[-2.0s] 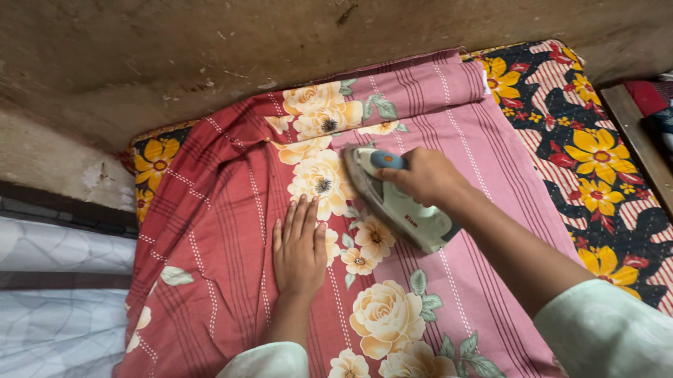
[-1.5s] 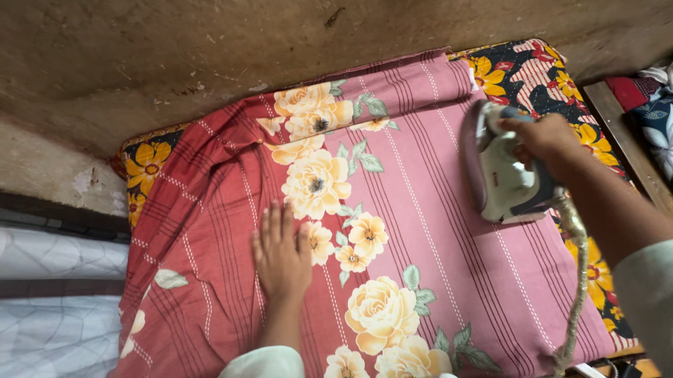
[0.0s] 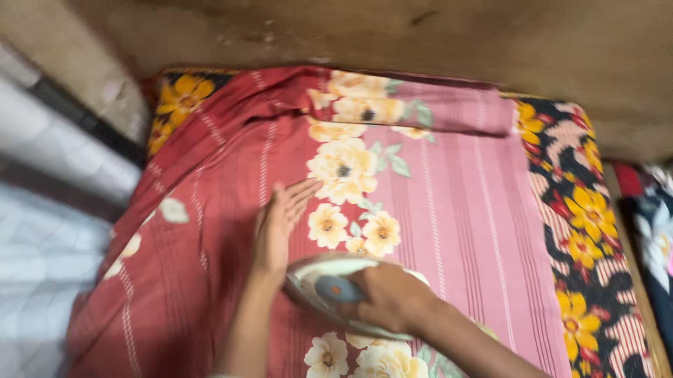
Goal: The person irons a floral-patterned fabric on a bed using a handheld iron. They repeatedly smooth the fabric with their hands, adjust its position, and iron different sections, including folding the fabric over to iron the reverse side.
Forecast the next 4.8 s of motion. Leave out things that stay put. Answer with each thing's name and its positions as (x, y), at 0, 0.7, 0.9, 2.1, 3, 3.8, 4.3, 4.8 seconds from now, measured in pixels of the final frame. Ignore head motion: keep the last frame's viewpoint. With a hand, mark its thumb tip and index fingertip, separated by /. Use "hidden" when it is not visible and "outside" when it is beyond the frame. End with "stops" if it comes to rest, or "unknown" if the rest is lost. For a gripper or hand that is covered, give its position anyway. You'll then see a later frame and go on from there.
white and blue-grey electric iron: (355, 294) (545, 269) (555, 262) (625, 212) (650, 264) (642, 277) stops
red and pink floral fabric: (326, 226) (326, 226) (326, 226) (326, 226) (326, 226) (333, 239) (338, 242) (372, 245)
left hand: (270, 187)/(308, 179) (382, 271)/(372, 236) (376, 281)/(372, 249) (364, 293)/(347, 266) (361, 298)/(341, 272) outside (312, 375)/(301, 371) (324, 195)/(299, 205)
right hand: (341, 309)/(352, 293) (554, 242)/(568, 244) (569, 240)/(595, 236) outside (661, 296)/(657, 288) (546, 370)/(595, 368) (626, 350)/(612, 343) outside

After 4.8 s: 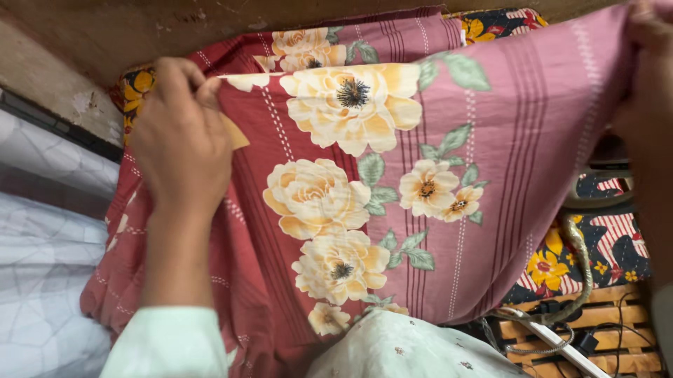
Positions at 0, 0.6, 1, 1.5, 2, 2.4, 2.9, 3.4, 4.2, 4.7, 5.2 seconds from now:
white and blue-grey electric iron: (602, 176) (602, 176) (602, 176) (602, 176) (602, 176) (602, 176) (602, 176) (602, 176) (602, 176) (602, 176) (629, 142)
red and pink floral fabric: (347, 184) (319, 179) (321, 159) (317, 155) (320, 161) (315, 158) (323, 173) (329, 196) (323, 198) (321, 198) (330, 186)
left hand: (212, 78)/(194, 89) (276, 155)/(270, 164) (274, 97)/(260, 64) (256, 68)/(258, 67) (279, 47)/(267, 24) (269, 52)/(260, 28) (312, 229)/(298, 207) (321, 309)/(308, 278) (280, 275)/(262, 278) (348, 261)/(316, 233) (337, 255)/(315, 231)
right hand: (636, 27)/(620, 31) (495, 172)/(513, 181) (466, 82)/(481, 100) (459, 73)/(474, 59) (467, 21)/(471, 11) (451, 40)/(468, 21) (501, 226)/(523, 212) (569, 256)/(554, 242) (543, 266)/(553, 250) (524, 250)/(544, 226) (605, 184)/(626, 164)

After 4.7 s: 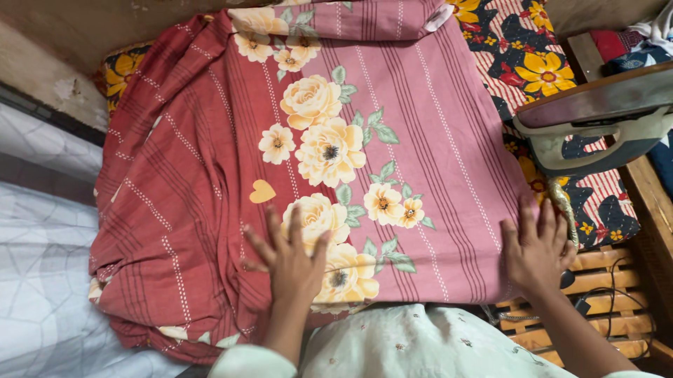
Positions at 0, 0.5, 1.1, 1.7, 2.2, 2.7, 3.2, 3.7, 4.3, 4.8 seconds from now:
white and blue-grey electric iron: (599, 124) (610, 111) (340, 206) (393, 121) (522, 114) (415, 173) (466, 205) (517, 217) (357, 205) (356, 265)
red and pink floral fabric: (305, 176) (311, 164) stops
left hand: (327, 235)/(296, 208) (316, 230)/(294, 206) (279, 236)/(265, 218) (304, 151)/(295, 133) (279, 104)/(266, 83) (306, 153)/(300, 131) (304, 176)/(290, 150) (280, 204)/(272, 180) (239, 216)/(251, 193) (247, 213)/(251, 197)
right hand: (502, 222)/(522, 198) (581, 153)/(603, 133) (324, 193)/(342, 184) (384, 80)/(404, 103) (533, 77)/(536, 88) (402, 149)/(412, 160) (469, 168)/(491, 176) (520, 175)/(531, 204) (337, 203)/(355, 186) (341, 279)/(362, 257)

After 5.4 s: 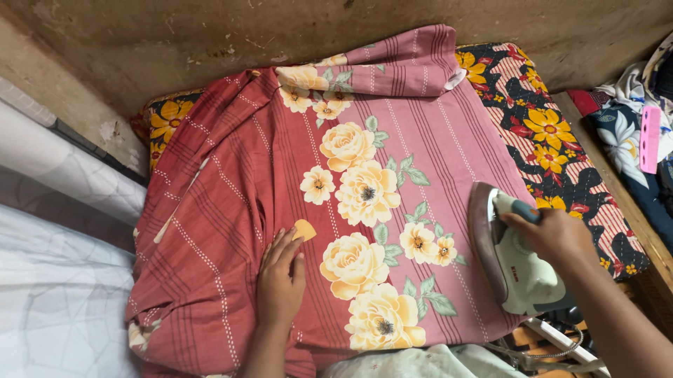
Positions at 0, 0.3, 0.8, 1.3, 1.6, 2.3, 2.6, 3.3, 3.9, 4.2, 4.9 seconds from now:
white and blue-grey electric iron: (515, 254) (536, 268) (554, 186) (602, 140) (603, 177) (590, 169) stops
red and pink floral fabric: (334, 208) (334, 208) (334, 208) (334, 208) (334, 208) (334, 208) (342, 206) (332, 183) (324, 182) (321, 184) (326, 197)
left hand: (296, 255)/(299, 238) (352, 225)/(336, 211) (380, 229)/(367, 200) (376, 231)/(364, 204) (377, 232)/(364, 204) (319, 257)/(271, 259) (294, 235)/(276, 248) (227, 93)/(222, 104) (274, 127)/(239, 111) (333, 193)/(301, 171) (315, 287)/(295, 281)
right hand: (503, 219)/(531, 236) (523, 232)/(555, 246) (563, 155)/(588, 172) (641, 142)/(633, 152) (625, 189)/(613, 190) (544, 231)/(587, 228) (521, 210)/(516, 205) (485, 48)/(481, 38) (449, 136)/(482, 114) (484, 173)/(494, 167) (520, 230)/(494, 232)

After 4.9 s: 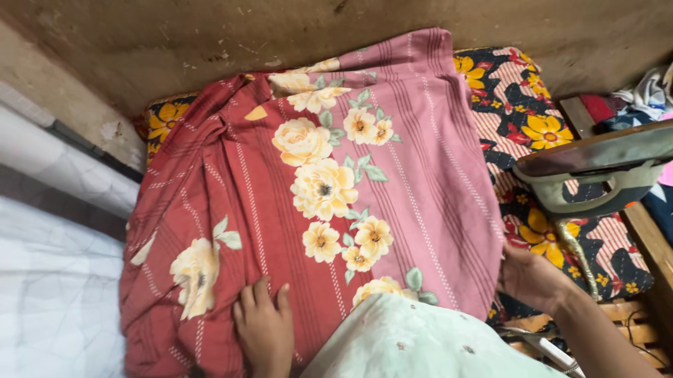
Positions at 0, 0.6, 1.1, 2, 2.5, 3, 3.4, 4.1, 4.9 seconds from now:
white and blue-grey electric iron: (597, 173) (597, 173) (597, 173) (597, 173) (597, 173) (582, 183) (396, 250) (504, 198) (328, 182)
red and pink floral fabric: (313, 200) (325, 207) (332, 214) (339, 224) (335, 226) (327, 213) stops
left hand: (284, 287)/(265, 280) (254, 300)/(254, 285) (261, 317)/(271, 292) (325, 331)/(336, 333) (349, 318)/(346, 317) (323, 284)/(293, 264) (304, 258)/(298, 243) (335, 145)/(332, 129) (276, 128)/(286, 127)
right hand: (501, 242)/(476, 243) (558, 296)/(557, 301) (589, 308)/(593, 312) (514, 256)/(533, 262) (554, 238)/(590, 244) (593, 207)/(583, 200) (387, 236)/(394, 226) (494, 164)/(510, 182) (314, 161)/(334, 165)

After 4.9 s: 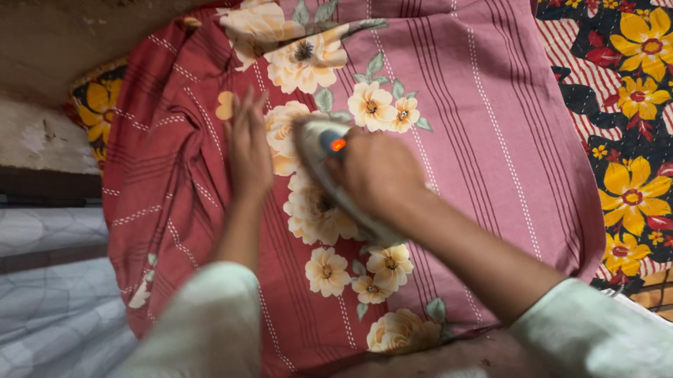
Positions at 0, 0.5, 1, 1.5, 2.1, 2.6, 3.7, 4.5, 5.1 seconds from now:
white and blue-grey electric iron: (347, 178) (517, 113) (574, 179) (540, 206) (410, 218) (354, 371) (497, 228) (537, 274) (668, 173)
left hand: (255, 110)/(266, 95) (317, 206)/(301, 176) (298, 211)/(279, 182) (289, 231)/(275, 203) (264, 297)/(250, 270) (225, 312)/(232, 279) (340, 279)/(319, 248) (352, 266)/(312, 245) (466, 267)/(439, 221)
right hand: (329, 161)/(357, 157) (524, 84)/(534, 81) (588, 138)/(600, 168) (521, 186)/(531, 166) (380, 203)/(386, 175) (338, 369)/(343, 333) (482, 176)/(509, 190) (506, 240)/(532, 227) (671, 146)/(672, 150)

